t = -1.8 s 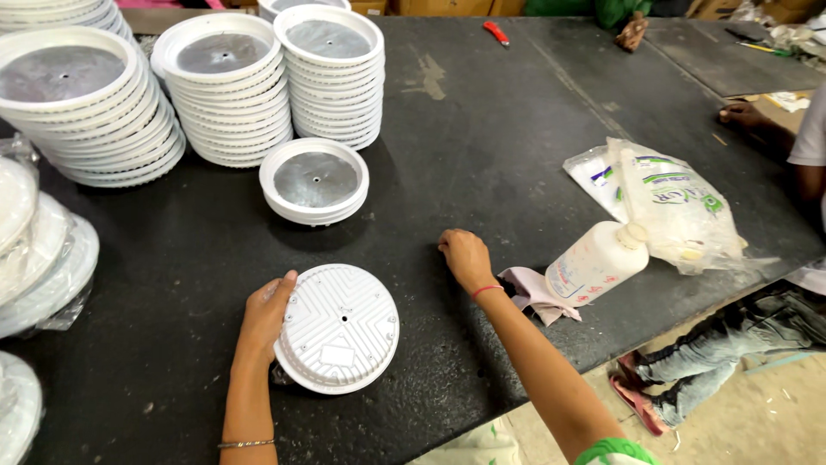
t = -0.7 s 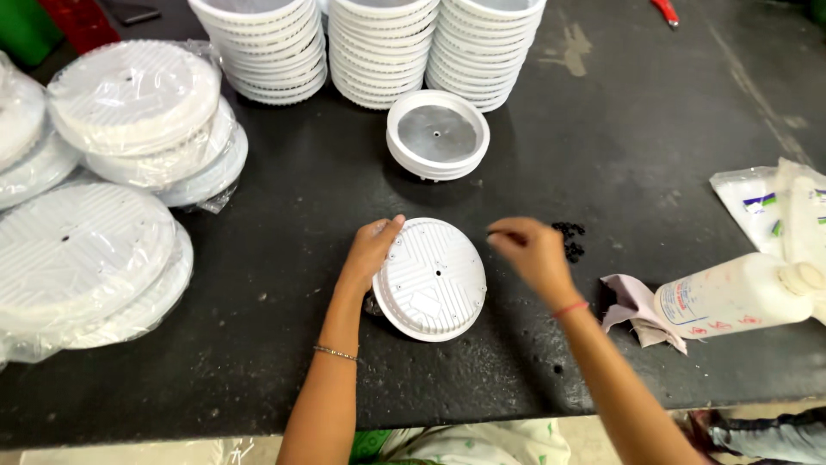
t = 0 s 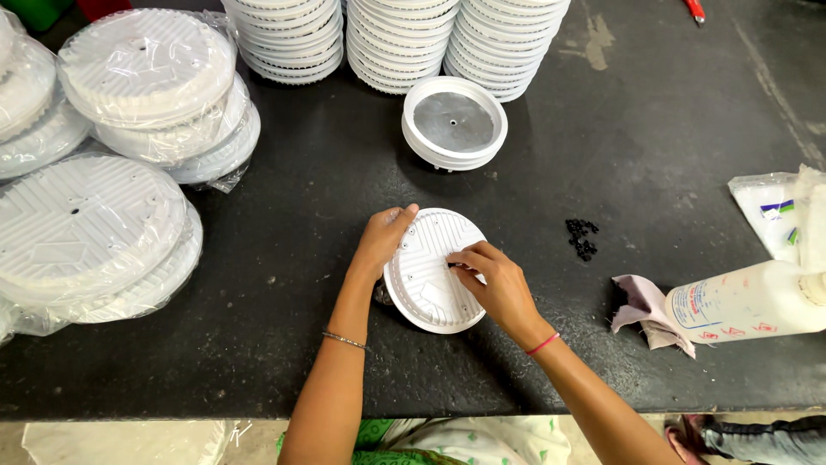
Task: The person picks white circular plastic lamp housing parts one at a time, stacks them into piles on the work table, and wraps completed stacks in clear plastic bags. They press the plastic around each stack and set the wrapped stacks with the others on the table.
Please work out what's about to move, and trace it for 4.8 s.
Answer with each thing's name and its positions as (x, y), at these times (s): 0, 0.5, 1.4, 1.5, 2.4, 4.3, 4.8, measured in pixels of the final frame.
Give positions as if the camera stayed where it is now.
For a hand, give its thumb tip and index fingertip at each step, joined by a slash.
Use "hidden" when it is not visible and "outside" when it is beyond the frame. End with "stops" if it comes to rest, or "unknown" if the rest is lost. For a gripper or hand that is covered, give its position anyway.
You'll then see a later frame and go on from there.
white round lamp housing: (438, 270) (440, 269) (452, 270) (457, 276) (459, 112) (465, 110) (465, 110)
clear plastic bag: (381, 292) (382, 293) (402, 221) (396, 220) (372, 203) hidden hidden
small black rubber grommet: (450, 265) (452, 263) (458, 279) (456, 290) hidden hidden hidden
left hand: (419, 202)/(417, 227) (419, 203)/(416, 228) (431, 211)/(425, 231) (424, 202)/(420, 222) (373, 222)/(378, 184) (217, 382)/(212, 381) (123, 399)/(118, 407)
right hand: (456, 273)/(452, 259) (457, 262)/(464, 199) (483, 232)/(474, 220) (498, 243)/(481, 246) (450, 152)/(447, 136) (456, 222)/(460, 216) unknown

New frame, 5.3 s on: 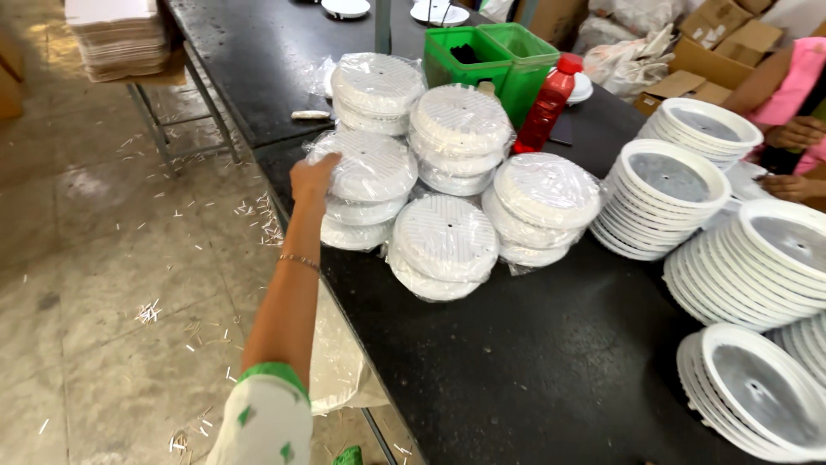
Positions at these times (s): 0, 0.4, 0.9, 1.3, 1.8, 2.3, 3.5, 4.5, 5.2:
white round lamp housing: (365, 164) (363, 157) (536, 365) outside outside outside outside outside outside
clear plastic bag: (363, 168) (360, 160) (531, 362) outside outside outside outside outside (502, 438)
left hand: (342, 138)/(330, 159) (355, 131)/(311, 131) (532, 362)/(518, 323) (592, 447)/(588, 441) outside outside outside outside/(610, 461) (538, 365)/(541, 360)

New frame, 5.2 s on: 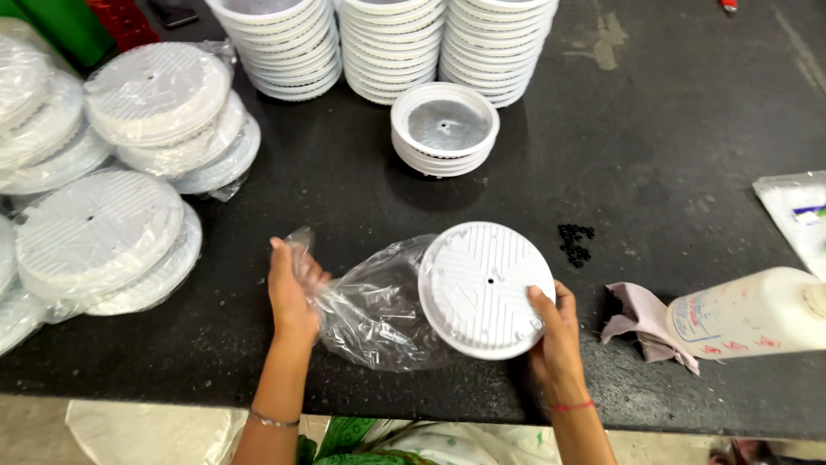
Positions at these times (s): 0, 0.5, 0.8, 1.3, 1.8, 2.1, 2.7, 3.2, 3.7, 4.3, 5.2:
white round lamp housing: (488, 287) (487, 269) (461, 269) (454, 269) (454, 269) (454, 269) (454, 269) (454, 269) (456, 268) (458, 269) (411, 280)
clear plastic bag: (369, 305) (383, 275) (386, 230) (383, 235) (380, 239) (379, 247) (377, 251) (380, 255) (368, 263) (363, 266) (342, 342)
small black rubber grommet: hidden hidden hidden hidden hidden hidden (462, 259) (464, 261) (462, 261) (442, 269) (412, 282)
left hand: (300, 248)/(305, 240) (381, 275)/(376, 263) (381, 228)/(393, 221) (378, 221)/(375, 213) (366, 221)/(375, 223) (370, 211)/(373, 212) (360, 212)/(367, 219) (372, 212)/(372, 220) (384, 212)/(359, 227) (384, 218)/(370, 215) (363, 279)/(360, 259)
right hand: (534, 292)/(542, 281) (526, 279)/(544, 278) (511, 292)/(518, 290) (594, 236)/(601, 227) (575, 230)/(583, 221) (576, 225)/(583, 219) (466, 267)/(460, 253) (467, 269)/(463, 255) (465, 262)/(460, 212) (468, 264)/(459, 200) (467, 292)/(465, 268)

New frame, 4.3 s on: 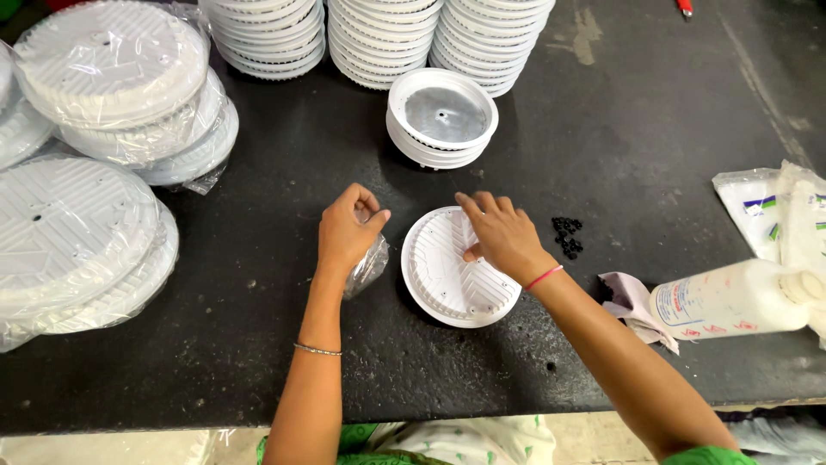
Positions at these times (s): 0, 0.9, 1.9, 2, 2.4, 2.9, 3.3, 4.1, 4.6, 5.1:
white round lamp housing: (461, 265) (417, 278) (442, 236) (433, 232) (411, 225) (406, 219) (405, 215) (455, 98) (447, 100) (445, 100)
clear plastic bag: (366, 265) (349, 346) (381, 342) (378, 342) (358, 343) (358, 340) (363, 341) (352, 347) (345, 359) (307, 336)
small black rubber grommet: (448, 266) (418, 279) hidden hidden hidden hidden hidden hidden hidden hidden
left hand: (387, 214)/(372, 210) (370, 279)/(361, 257) (397, 277)/(399, 253) (390, 278)/(391, 252) (372, 281)/(373, 251) (367, 271)/(372, 241) (370, 272)/(373, 239) (347, 265)/(346, 234) (339, 280)/(344, 251) (291, 263)/(296, 250)
right hand: (471, 259)/(463, 195) (474, 288)/(469, 264) (488, 301)/(472, 278) (493, 298)/(481, 271) (498, 305)/(495, 285) (490, 306)/(485, 291) (470, 301)/(466, 284) (459, 138)/(449, 127) (455, 151)/(437, 135) (524, 248)/(512, 237)

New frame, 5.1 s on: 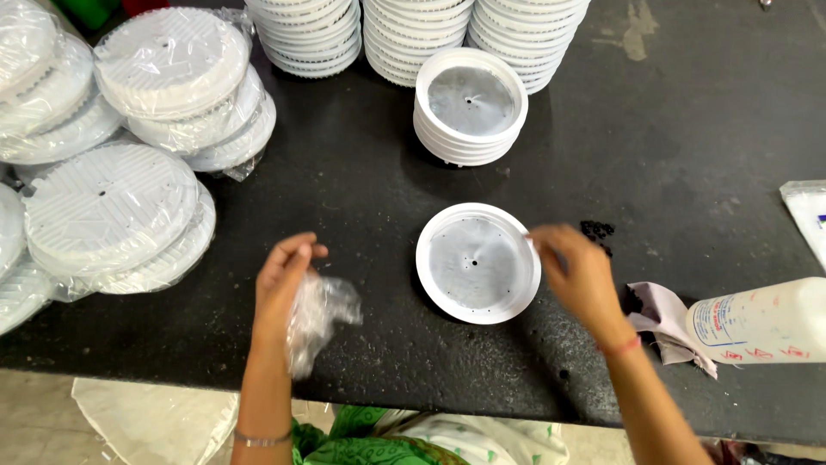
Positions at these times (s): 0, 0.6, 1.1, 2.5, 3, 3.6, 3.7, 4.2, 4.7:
white round lamp housing: (478, 262) (478, 262) (488, 261) (442, 274) stops
clear plastic bag: (320, 318) (340, 309) (339, 314) (378, 306) (386, 303) stops
small black rubber grommet: hidden hidden hidden hidden (498, 235) (456, 265) stops
left hand: (309, 248)/(316, 236) (331, 242)/(333, 237) (331, 249)/(330, 243) (401, 223)/(412, 223) (407, 222)/(418, 221) stops
right hand: (539, 248)/(528, 235) (535, 317)/(532, 303) (455, 319)/(448, 295) (590, 238)/(600, 237) (509, 242)/(511, 232) (462, 274)/(457, 259) (462, 274)/(457, 260) (468, 260)/(468, 232) (458, 273)/(450, 203)

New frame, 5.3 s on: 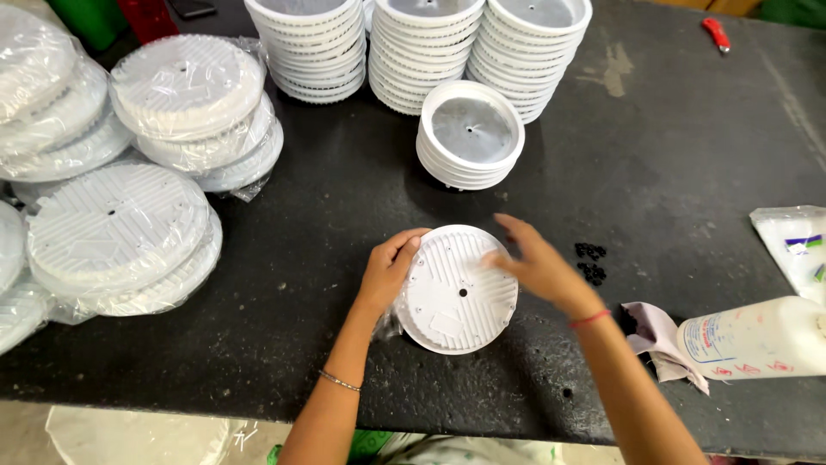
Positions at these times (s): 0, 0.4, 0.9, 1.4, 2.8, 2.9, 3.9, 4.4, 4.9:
white round lamp housing: (456, 289) (456, 284) (484, 113) stops
clear plastic bag: (388, 322) (381, 307) (393, 270) (380, 282) (71, 440) outside hidden hidden hidden
left hand: (417, 239)/(429, 236) (396, 228)/(404, 216) (392, 260)/(396, 243) (389, 317)/(387, 276) (54, 464)/(35, 443) outside (163, 453)/(150, 461) unknown
right hand: (489, 266)/(492, 219) (516, 283)/(500, 276) (482, 158)/(480, 147) (466, 169)/(468, 156) (452, 283)/(448, 271) (453, 280)/(449, 268) unknown

